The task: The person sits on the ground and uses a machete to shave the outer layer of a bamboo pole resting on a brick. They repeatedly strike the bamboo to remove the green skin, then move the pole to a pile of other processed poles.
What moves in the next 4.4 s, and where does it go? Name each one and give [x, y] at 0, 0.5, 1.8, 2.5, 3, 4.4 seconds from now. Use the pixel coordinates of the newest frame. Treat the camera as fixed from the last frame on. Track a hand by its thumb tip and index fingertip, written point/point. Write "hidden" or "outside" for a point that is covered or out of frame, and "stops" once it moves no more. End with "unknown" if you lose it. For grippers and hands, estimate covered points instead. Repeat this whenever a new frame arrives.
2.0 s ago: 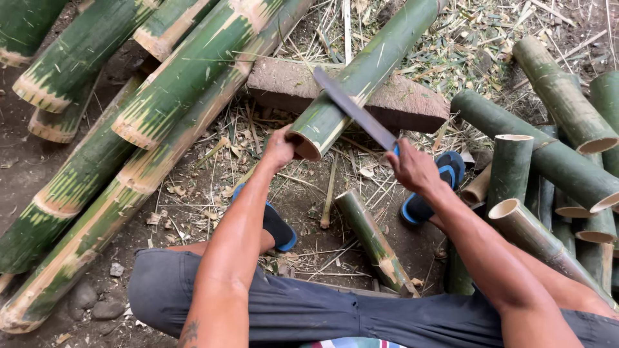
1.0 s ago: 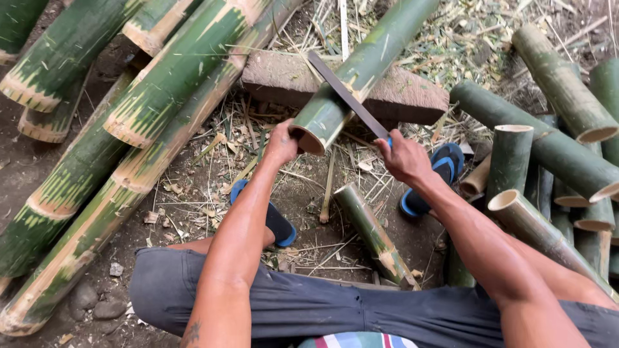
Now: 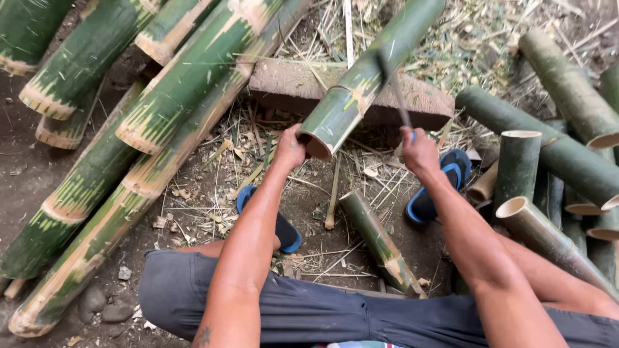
machete with blue handle: [397, 95] [369, 105] [405, 89] [421, 86] [364, 115] [334, 147]
right hand: [400, 131]/[408, 142] [389, 142]/[408, 143] [410, 122]/[424, 130] [412, 124]/[422, 136] [390, 143]/[403, 147] [382, 159]/[396, 158]

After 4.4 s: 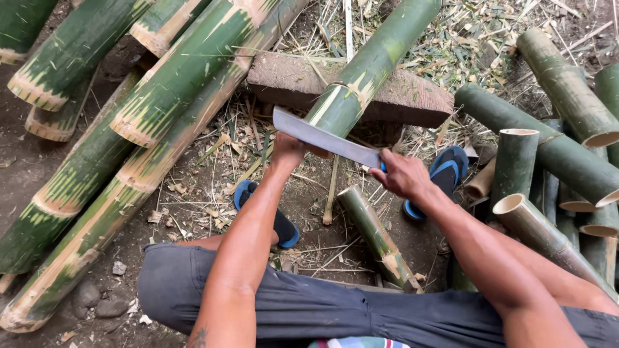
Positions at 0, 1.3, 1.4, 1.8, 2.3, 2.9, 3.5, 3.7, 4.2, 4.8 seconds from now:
machete with blue handle: [334, 144] [336, 144] [398, 91] [349, 128] [415, 94] [360, 113] [423, 86] [340, 136] [404, 85] [395, 97]
right hand: [381, 156]/[395, 155] [389, 148]/[403, 146] [408, 121]/[423, 129] [379, 155]/[393, 154] [418, 125]/[426, 136] [383, 146]/[398, 150] [417, 118]/[430, 132] [384, 156]/[397, 155] [401, 127]/[410, 140] [396, 132]/[402, 140]

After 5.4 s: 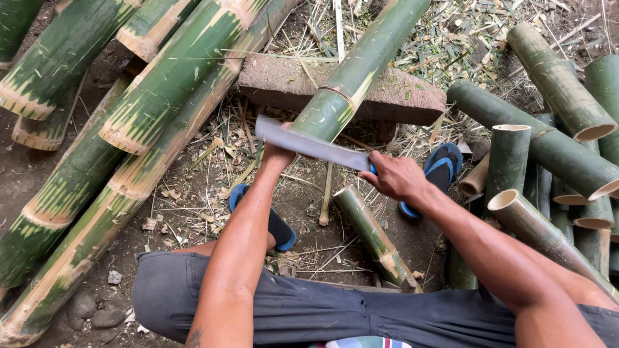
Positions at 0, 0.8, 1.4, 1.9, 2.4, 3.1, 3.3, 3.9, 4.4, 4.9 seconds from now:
machete with blue handle: [321, 149] [356, 112] [376, 103] [353, 122] [389, 98] [402, 98] [405, 100] [341, 139] [368, 110] [382, 105]
long green bamboo pole: [362, 70] [363, 70] [361, 68] [365, 74] [366, 75] [369, 78] [375, 78] [369, 77] [369, 78] [377, 72]
left hand: [293, 137]/[296, 124] [294, 137]/[298, 121] [293, 142]/[300, 122] [301, 141]/[303, 128] [297, 142]/[303, 123] [302, 142]/[307, 123] [304, 141]/[309, 123] [308, 143]/[313, 132] [307, 145]/[312, 134] [309, 141]/[313, 127]
right hand: [366, 160]/[383, 158] [375, 151]/[391, 154] [389, 142]/[398, 143] [379, 154]/[394, 154] [396, 131]/[410, 137] [413, 129]/[423, 138] [422, 131]/[434, 140] [390, 150]/[403, 151] [384, 155]/[397, 154] [405, 137]/[415, 145]

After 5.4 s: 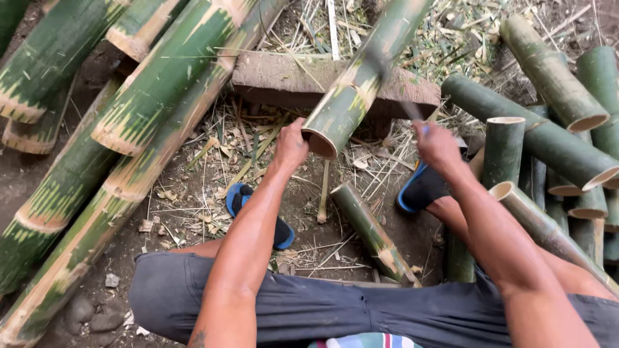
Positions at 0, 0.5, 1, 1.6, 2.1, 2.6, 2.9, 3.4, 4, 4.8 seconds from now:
machete with blue handle: [401, 95] [382, 94] [371, 102] [393, 90] [415, 99] [408, 104] [406, 97] [336, 91] [283, 87] [313, 49]
long green bamboo pole: [368, 72] [374, 73] [374, 72] [377, 75] [379, 72] [360, 50] [335, 62] [289, 82] [292, 100] [328, 110]
left hand: [302, 142]/[308, 124] [305, 138]/[308, 127] [305, 137]/[310, 125] [309, 135]/[312, 128] [338, 125]/[331, 90] [351, 111]/[335, 55] [309, 133]/[291, 74] [275, 152]/[246, 105] [273, 175]/[242, 131] [319, 158]/[293, 117]
right hand: [415, 128]/[420, 131] [393, 133]/[408, 139] [400, 138]/[415, 142] [403, 124]/[422, 135] [414, 135]/[409, 154] [403, 135]/[402, 151] [400, 138]/[409, 148] [344, 140]/[361, 137] [304, 133]/[318, 124] [335, 86]/[345, 73]

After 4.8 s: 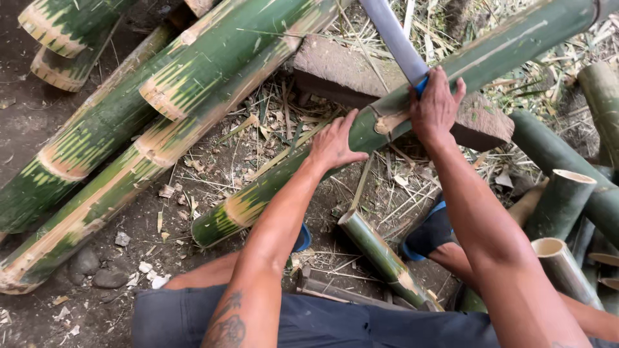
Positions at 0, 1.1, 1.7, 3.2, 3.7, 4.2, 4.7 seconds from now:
machete with blue handle: [399, 43] [387, 116] [440, 92] [363, 130] [389, 112] [385, 111] [426, 100]
left hand: [367, 162]/[350, 110] [309, 192]/[288, 150] [308, 192]/[288, 150] [310, 191]/[288, 148] [304, 188]/[286, 147] stops
right hand: [408, 91]/[424, 80] [398, 141]/[408, 137] [422, 128]/[428, 130] [378, 152]/[383, 151] [392, 141]/[401, 138] [388, 139]/[399, 136] [406, 133]/[416, 136]

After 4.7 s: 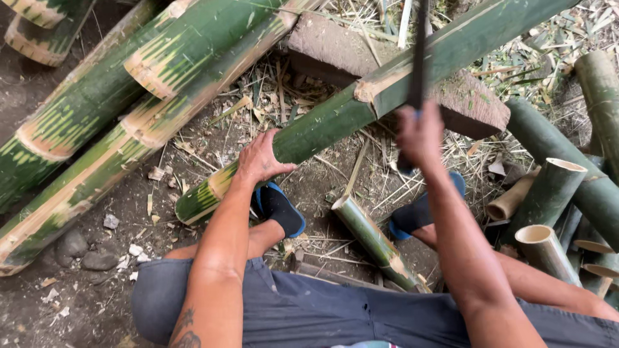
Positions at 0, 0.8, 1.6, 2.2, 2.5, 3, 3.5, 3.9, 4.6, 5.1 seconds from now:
machete with blue handle: [417, 75] [421, 67] [419, 70] [328, 123] [324, 126] [321, 111] [320, 117] [320, 114] [325, 117] [388, 96]
thin strip of bamboo skin: hidden hidden hidden [340, 89] [334, 81] [160, 57] [223, 72] [201, 39] hidden hidden
left hand: [292, 167]/[274, 127] [293, 167]/[273, 127] [293, 168]/[274, 128] [297, 142]/[263, 108] [336, 86]/[331, 80] [167, 53]/[191, 54] [220, 50]/[234, 56] [216, 33]/[223, 30] [294, 136]/[278, 99] [306, 177]/[293, 124]
right hand: [395, 110]/[405, 113] [399, 106]/[405, 101] [382, 113]/[388, 113] [336, 149]/[347, 148] [331, 154]/[343, 147] [331, 146]/[344, 140] [332, 145]/[345, 137] [332, 148]/[344, 140] [331, 152]/[344, 146] [395, 145]/[421, 141]

